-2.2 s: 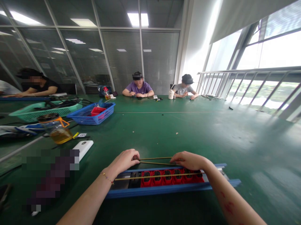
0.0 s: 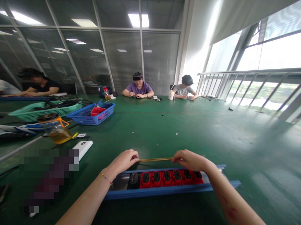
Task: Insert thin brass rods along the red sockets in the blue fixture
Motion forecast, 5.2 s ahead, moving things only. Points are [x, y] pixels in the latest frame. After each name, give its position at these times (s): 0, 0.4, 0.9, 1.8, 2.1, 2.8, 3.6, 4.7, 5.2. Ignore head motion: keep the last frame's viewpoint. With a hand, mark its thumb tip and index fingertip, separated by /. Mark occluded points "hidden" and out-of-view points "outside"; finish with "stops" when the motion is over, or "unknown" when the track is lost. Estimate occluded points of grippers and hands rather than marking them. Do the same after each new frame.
thin brass rod: [153, 159] [153, 159] [153, 158] [152, 153] [154, 146] [154, 149] [157, 149] [161, 173] [161, 173]
thin brass rod: [154, 160] [154, 159] [154, 159] [153, 154] [155, 147] [155, 150] [157, 150] [161, 175] [161, 175]
thin brass rod: [165, 159] [155, 161] [155, 160] [154, 154] [155, 148] [156, 151] [157, 151] [161, 177] [161, 177]
left hand: [140, 159]/[138, 161] [139, 162]/[137, 162] [136, 160]/[138, 162] [133, 154]/[137, 158] [135, 150]/[138, 155] [137, 151]/[141, 152] [136, 151]/[135, 153] [133, 180]/[135, 175] [134, 181]/[137, 175]
right hand: [178, 161]/[172, 164] [171, 162]/[166, 162] [172, 164]/[166, 160] [177, 160]/[172, 150] [183, 140]/[182, 144] [175, 144]/[184, 154] [187, 148]/[192, 154] [201, 180]/[199, 171] [201, 182]/[199, 170]

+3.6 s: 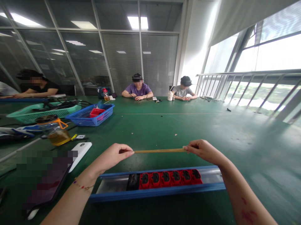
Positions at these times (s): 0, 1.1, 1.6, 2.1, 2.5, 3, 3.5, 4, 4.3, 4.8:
thin brass rod: [156, 150] [159, 174] [159, 174] [159, 174] [158, 174] [157, 173] [151, 166] [149, 154] [150, 157] [151, 158]
thin brass rod: [156, 151] [159, 176] [159, 175] [159, 176] [158, 176] [156, 177] stops
thin brass rod: [156, 152] [159, 178] [159, 178] [159, 179] [158, 179] stops
left hand: [134, 152]/[134, 154] [132, 181]/[134, 176] [133, 182]/[136, 176] [140, 175]/[138, 175] [141, 176]/[138, 178] [142, 172]/[137, 177] [142, 165]/[139, 169] [135, 156]/[133, 159] [131, 160]/[131, 163] [131, 159]/[133, 161]
right hand: [185, 149]/[190, 155] [199, 180]/[198, 171] [199, 183]/[197, 170] [190, 179]/[184, 166] [182, 178]/[177, 176] [183, 175]/[179, 176] [181, 175]/[180, 174] [181, 177]/[180, 176] [181, 176]/[179, 176] [180, 178]/[178, 178]

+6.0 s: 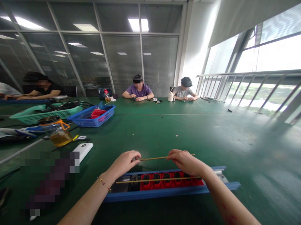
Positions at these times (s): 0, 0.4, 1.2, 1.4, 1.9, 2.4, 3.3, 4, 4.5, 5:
thin brass rod: [151, 159] [153, 158] [154, 159] [153, 159] [151, 160] [152, 160] [155, 155] [164, 164] [160, 170] [160, 173]
thin brass rod: [160, 158] [156, 162] [154, 160] [154, 160] [152, 161] [153, 160] [155, 156] [164, 165] [160, 171] [160, 174]
thin brass rod: [158, 179] [158, 179] [165, 172] [169, 164] [157, 161] [154, 161] [155, 158] [164, 166] [160, 173] [160, 176]
left hand: [141, 161]/[141, 161] [138, 161]/[138, 164] [135, 162]/[138, 163] [136, 162]/[138, 163] [140, 165]/[137, 162] [133, 163]/[135, 162] [135, 157]/[135, 159] [139, 161]/[140, 163] [130, 167]/[131, 168] [130, 169]/[129, 171]
right hand: [174, 160]/[166, 162] [174, 165]/[168, 163] [181, 167]/[180, 170] [185, 160]/[184, 163] [166, 159]/[165, 161] [174, 161]/[168, 157] [184, 155]/[176, 153] [191, 167]/[178, 157] [194, 167]/[195, 174] [194, 169]/[195, 171]

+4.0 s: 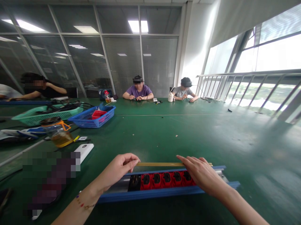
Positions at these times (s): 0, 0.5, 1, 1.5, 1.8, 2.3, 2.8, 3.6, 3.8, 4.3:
thin brass rod: [164, 164] [160, 170] [160, 173] [160, 174] [160, 174] [160, 173] [160, 173] stops
thin brass rod: [164, 164] [160, 171] [160, 174] [160, 175] [160, 175] [160, 175] [160, 175] [158, 176] stops
thin brass rod: [164, 166] [160, 172] [160, 175] [160, 176] [160, 177] [160, 177] [160, 177] [158, 178] [157, 178] [155, 179]
left hand: [139, 161]/[140, 163] [131, 167]/[132, 168] [130, 169]/[130, 171] [130, 172]/[129, 174] [130, 174]/[129, 177] [131, 173]/[132, 178] [142, 175]/[141, 178] [144, 172]/[142, 178] [145, 172]/[141, 178] [145, 170]/[142, 174]
right hand: [191, 167]/[178, 156] [193, 167]/[195, 174] [194, 168]/[195, 171] [195, 169]/[196, 171] [195, 170]/[196, 170] [195, 170]/[194, 169] [185, 172]/[181, 168] [173, 175]/[174, 177] [172, 174]/[174, 176] [173, 175]/[172, 175]

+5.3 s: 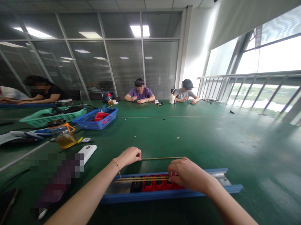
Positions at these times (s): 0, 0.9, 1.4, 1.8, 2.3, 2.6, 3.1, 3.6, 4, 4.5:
thin brass rod: [158, 178] [157, 178] [153, 175] [151, 164] [153, 163] [155, 163] stops
thin brass rod: [158, 180] [158, 180] [158, 180] [158, 180] [158, 180] [158, 180] [158, 180] [158, 180] [156, 168] [157, 164]
left hand: [142, 159]/[140, 160] [143, 180]/[143, 181] [143, 174]/[140, 176] [136, 163]/[133, 166] [138, 163]/[136, 165] [138, 164]/[137, 164] [142, 163]/[140, 164] [145, 183]/[145, 184] [144, 168]/[142, 173] [139, 166]/[140, 168]
right hand: [171, 178]/[171, 177] [172, 178]/[171, 177] [171, 178]/[171, 177] [173, 177]/[167, 165] [174, 184]/[172, 180] [176, 179]/[172, 180] [178, 177]/[174, 179] [178, 176]/[173, 178] [179, 169]/[171, 164] [181, 163]/[176, 158]

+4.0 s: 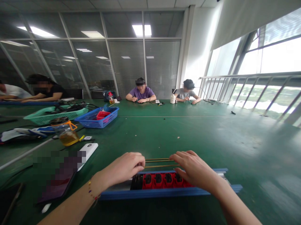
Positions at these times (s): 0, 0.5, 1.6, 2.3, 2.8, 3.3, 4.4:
thin brass rod: [158, 159] [158, 159] [154, 159] [156, 156] [160, 163] [161, 175] [163, 176]
thin brass rod: [157, 161] [157, 161] [154, 160] [156, 156] [160, 164] [161, 177] [163, 178]
thin brass rod: [156, 166] [157, 163] [154, 161] [156, 157] [160, 165] [161, 178] [163, 180]
left hand: [144, 166]/[142, 171] [140, 164]/[141, 166] [132, 162]/[134, 163] [142, 157]/[141, 159] [138, 164]/[136, 168] [131, 173]/[129, 176] [135, 175]/[133, 177]
right hand: [178, 168]/[171, 162] [181, 162]/[176, 157] [176, 162]/[174, 162] [176, 157]/[174, 160] [186, 164]/[186, 171] [196, 175]/[195, 175] [198, 172]/[197, 173]

